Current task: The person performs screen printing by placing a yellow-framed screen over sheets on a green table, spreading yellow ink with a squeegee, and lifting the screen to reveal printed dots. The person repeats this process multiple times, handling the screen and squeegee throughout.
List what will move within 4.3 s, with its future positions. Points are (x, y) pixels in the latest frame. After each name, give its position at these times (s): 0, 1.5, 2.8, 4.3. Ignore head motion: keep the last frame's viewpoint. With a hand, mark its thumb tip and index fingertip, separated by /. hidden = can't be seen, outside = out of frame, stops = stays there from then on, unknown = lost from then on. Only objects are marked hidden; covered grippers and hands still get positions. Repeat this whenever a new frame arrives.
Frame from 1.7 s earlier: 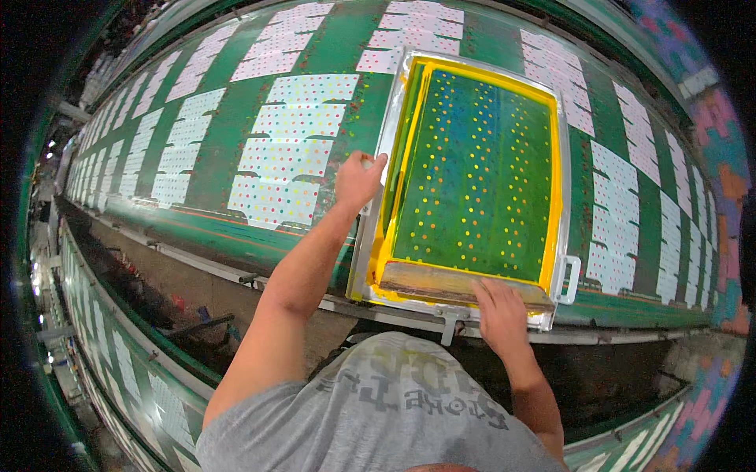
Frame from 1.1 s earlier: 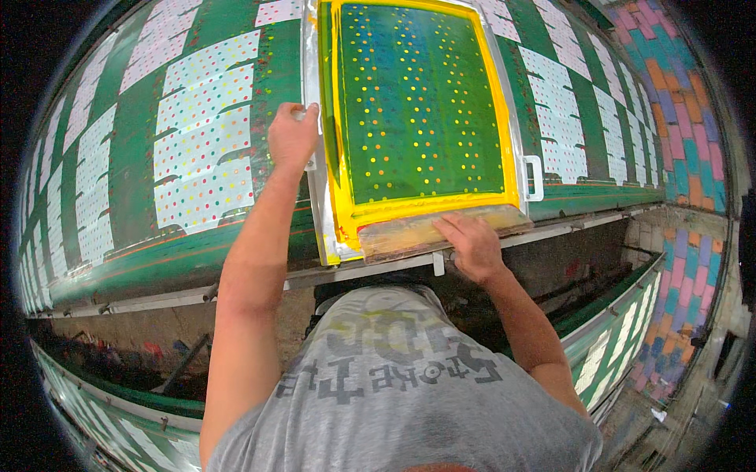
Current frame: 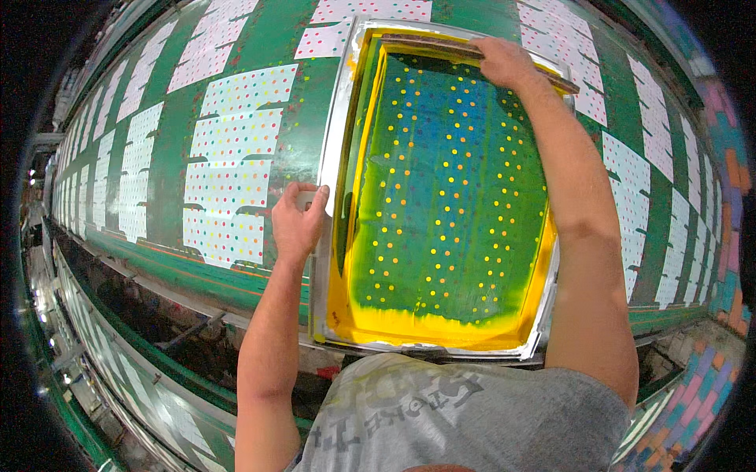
yellow-edged printing screen: (446, 189) (446, 189) (453, 199) (605, 234)
wooden squeegee: (478, 57) (445, 323) (435, 340) (435, 340)
left hand: (324, 187)/(313, 193) (331, 169)/(317, 161) (310, 169)/(293, 170) (555, 216)/(537, 209)
right hand: (486, 59)/(470, 43) (451, 334)/(435, 317) (543, 312)/(553, 291) (640, 307)/(644, 294)

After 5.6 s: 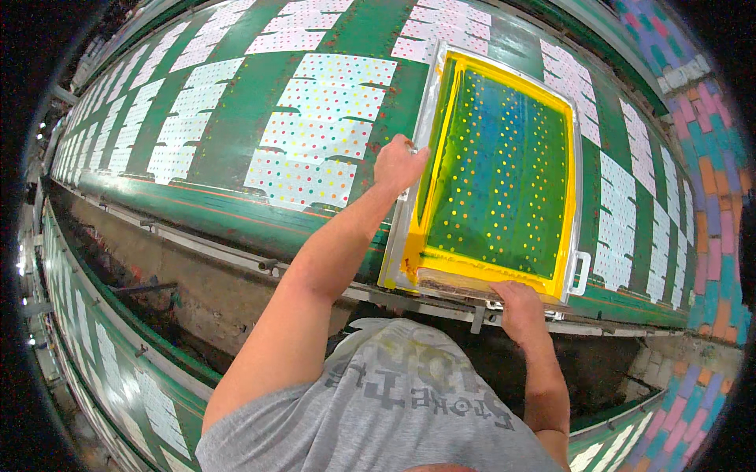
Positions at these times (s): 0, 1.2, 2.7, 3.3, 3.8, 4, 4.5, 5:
wooden squeegee: (490, 289) (514, 94) (497, 266) (476, 290) hidden hidden hidden hidden
left hand: (426, 150)/(408, 145) (413, 148)/(396, 154) (348, 167)/(345, 159) (244, 258)/(248, 260) (344, 360)/(368, 340) (296, 345)/(321, 336) (208, 262)/(220, 256) (128, 279)/(136, 288)
right hand: (508, 302)/(496, 284) (525, 96)/(515, 84) (511, 276)/(498, 261) (493, 295)/(481, 278) (272, 272)/(267, 264) (264, 278)/(266, 272) (266, 218)/(261, 208) (166, 185)/(165, 181)

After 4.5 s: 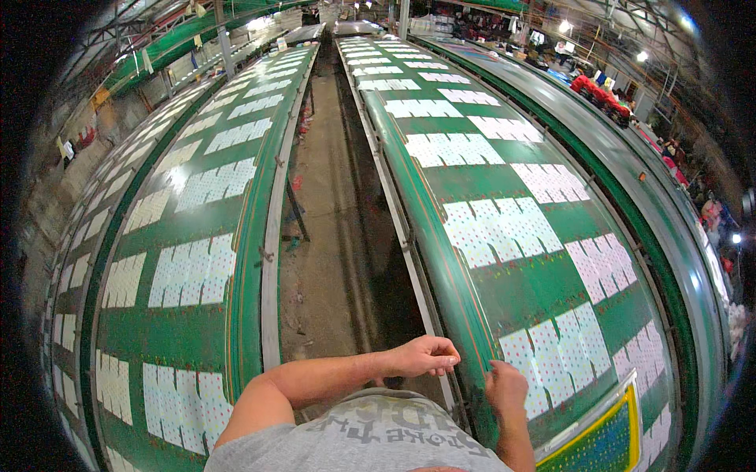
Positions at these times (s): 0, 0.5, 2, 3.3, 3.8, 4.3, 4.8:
polka-dot fabric piece: (445, 109) (445, 109) (445, 109) (445, 109) (449, 117) (439, 99) (392, 95)
left hand: (455, 360)/(457, 363) (362, 240)/(354, 252) (341, 101)/(345, 98) (393, 101)/(394, 94) (393, 98)/(394, 92) (393, 100)/(395, 92) (393, 102)/(400, 94)
right hand: (489, 374)/(493, 365) (466, 255)/(471, 254) (401, 137)/(406, 137) (456, 120)/(457, 123) (469, 126)/(470, 128) (435, 107)/(437, 109) (385, 93)/(387, 94)

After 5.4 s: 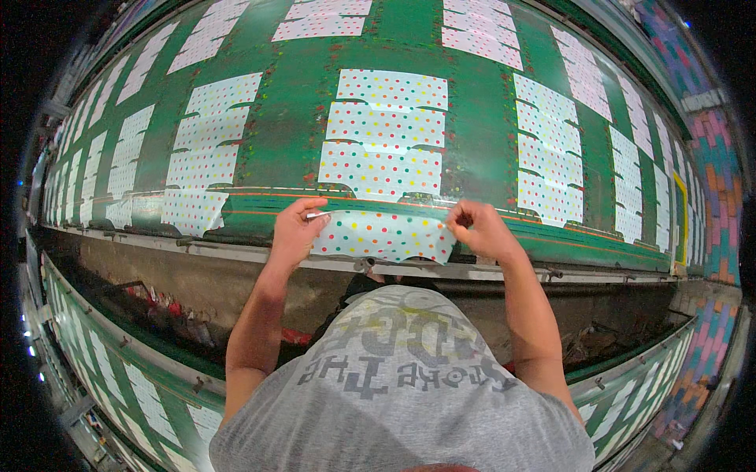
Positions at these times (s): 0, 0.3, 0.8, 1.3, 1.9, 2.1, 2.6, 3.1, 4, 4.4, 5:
polka-dot fabric piece: (546, 98) (546, 98) (546, 98) (546, 98) (530, 104) (531, 104) (533, 101) (527, 149) (562, 245) (559, 259) (549, 239)
left hand: (326, 221)/(324, 203) (318, 200)/(308, 181) (421, 181)/(420, 161) (483, 181)/(479, 157) (485, 185)/(472, 160) (487, 185)/(473, 160) (489, 187)/(473, 159) (499, 187)/(491, 149) (523, 234)/(525, 218) (524, 250)/(523, 232) (492, 205)/(489, 192)
right hand: (450, 227)/(452, 226) (452, 212)/(454, 202) (524, 204)/(525, 199) (578, 144)/(579, 143) (565, 101)/(567, 101) (566, 104)/(568, 101) (565, 107)/(565, 108) (547, 199)/(546, 196) (596, 261)/(599, 259) (589, 255)/(589, 252) (581, 233)/(582, 229)

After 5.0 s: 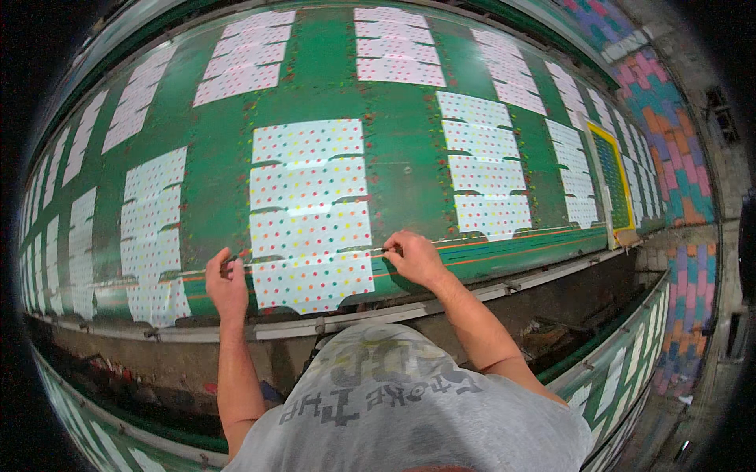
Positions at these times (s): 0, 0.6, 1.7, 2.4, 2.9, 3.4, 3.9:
polka-dot fabric piece: (474, 110) (474, 110) (460, 116) (463, 113) (465, 159) (496, 253) (507, 266)
left hand: (236, 261)/(228, 249) (390, 195)/(392, 186) (411, 193)/(400, 175) (417, 193)/(401, 175) (434, 190)/(426, 164) (445, 255)/(451, 239) (468, 272)/(466, 253)
right hand: (387, 255)/(390, 248) (467, 220)/(466, 217) (499, 106)/(499, 107) (498, 109)/(496, 111) (493, 204)/(494, 200) (550, 256)/(553, 256) (546, 260)/(546, 257)

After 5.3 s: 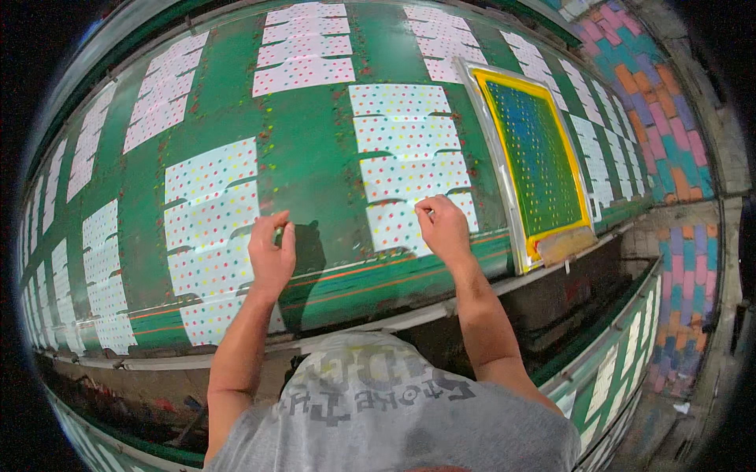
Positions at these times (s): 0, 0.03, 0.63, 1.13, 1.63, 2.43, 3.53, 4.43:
polka-dot fabric piece: (398, 100) (398, 100) (391, 101) (391, 103) (357, 156) (430, 264) (444, 272) (444, 272)
left hand: (283, 231)/(278, 217) (291, 228)/(286, 213) (323, 221)/(302, 201) (326, 223)/(303, 201) (325, 217)/(295, 188) (364, 271)/(366, 250) (375, 228)/(371, 216) (470, 177)/(461, 175)
right hand: (412, 214)/(415, 214) (422, 204)/(424, 203) (441, 89)/(440, 89) (440, 86)/(438, 86) (390, 207)/(388, 201) (495, 263)/(496, 258) (501, 264)/(500, 257) (592, 224)/(594, 220)

